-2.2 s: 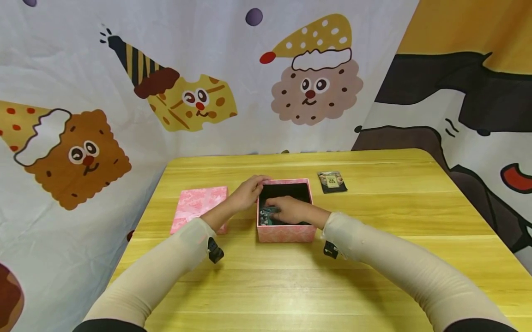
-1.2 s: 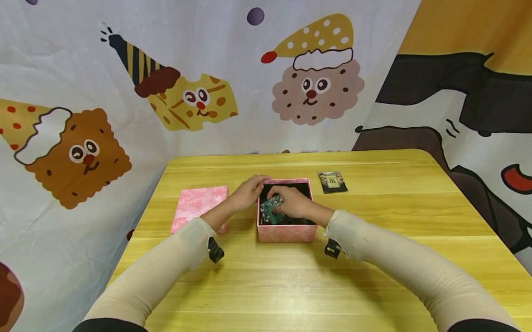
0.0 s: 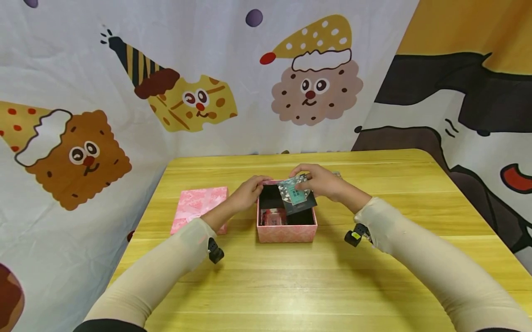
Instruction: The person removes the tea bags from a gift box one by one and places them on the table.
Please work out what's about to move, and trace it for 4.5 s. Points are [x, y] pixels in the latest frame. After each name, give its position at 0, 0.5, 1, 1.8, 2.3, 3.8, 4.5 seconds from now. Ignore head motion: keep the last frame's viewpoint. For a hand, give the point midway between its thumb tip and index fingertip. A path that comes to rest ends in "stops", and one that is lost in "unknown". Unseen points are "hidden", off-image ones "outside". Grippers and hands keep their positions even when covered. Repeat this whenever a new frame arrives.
teal tea bag: [297, 195] [307, 190] [316, 187] [329, 183] [333, 189] [339, 207] [338, 209]
right hand: [293, 183] [303, 177] [314, 173] [331, 168] [334, 174] [341, 197] [343, 192]

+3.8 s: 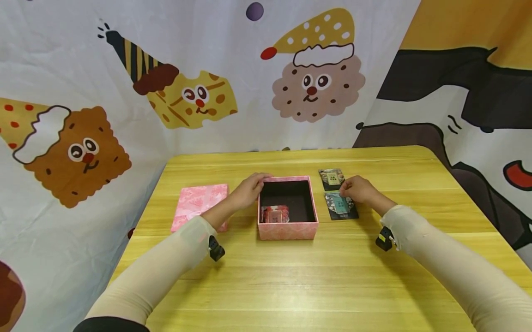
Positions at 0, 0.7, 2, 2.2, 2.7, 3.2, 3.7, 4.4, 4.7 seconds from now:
right hand: [342, 194] [345, 190] [329, 185] [325, 184] [315, 183] [308, 184] [295, 186] [275, 196] [276, 204]

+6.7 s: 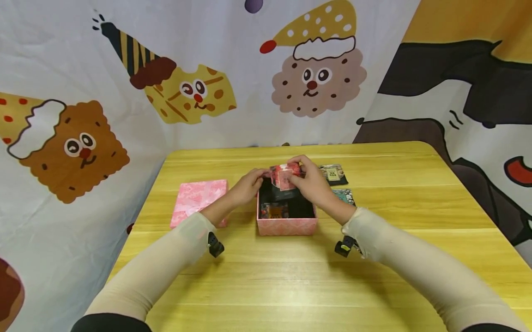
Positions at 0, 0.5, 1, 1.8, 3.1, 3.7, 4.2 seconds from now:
red tea bag: [286, 182] [309, 176] [334, 177] [351, 197] [348, 232] [350, 238] [350, 238]
right hand: [289, 169] [314, 164] [338, 165] [355, 184] [351, 222] stops

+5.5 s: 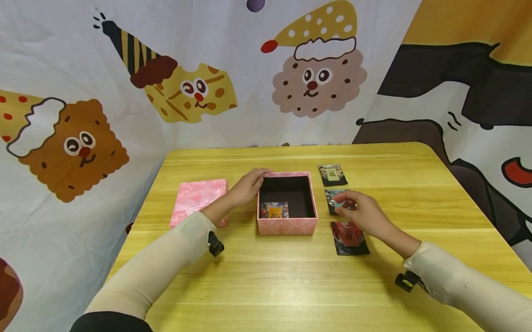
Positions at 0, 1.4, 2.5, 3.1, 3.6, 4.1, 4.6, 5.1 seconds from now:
orange tea bag: [274, 211] [274, 211] [274, 211] [271, 209] [271, 208] [272, 203] [275, 200] [283, 195]
right hand: [337, 205] [285, 193] [271, 204] [274, 201] [274, 205] [273, 194] [276, 191] [282, 184]

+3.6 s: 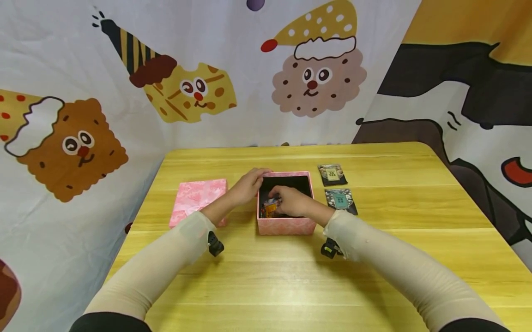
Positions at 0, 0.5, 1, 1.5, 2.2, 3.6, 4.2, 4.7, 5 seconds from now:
orange tea bag: [271, 207] [272, 203] [275, 200] [283, 195] [301, 183] [335, 168] [351, 167] [363, 168] [365, 169]
right hand: [274, 205] [273, 193] [275, 191] [282, 183] [300, 170] [336, 156] [353, 155] [367, 158] [369, 160]

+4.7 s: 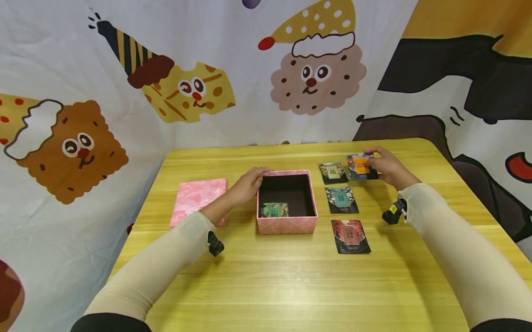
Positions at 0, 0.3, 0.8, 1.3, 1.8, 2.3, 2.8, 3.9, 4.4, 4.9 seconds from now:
right hand: [367, 155] [369, 157] [370, 160] [373, 158] [363, 155] [343, 156] [327, 162] [305, 174] [291, 179] [274, 189]

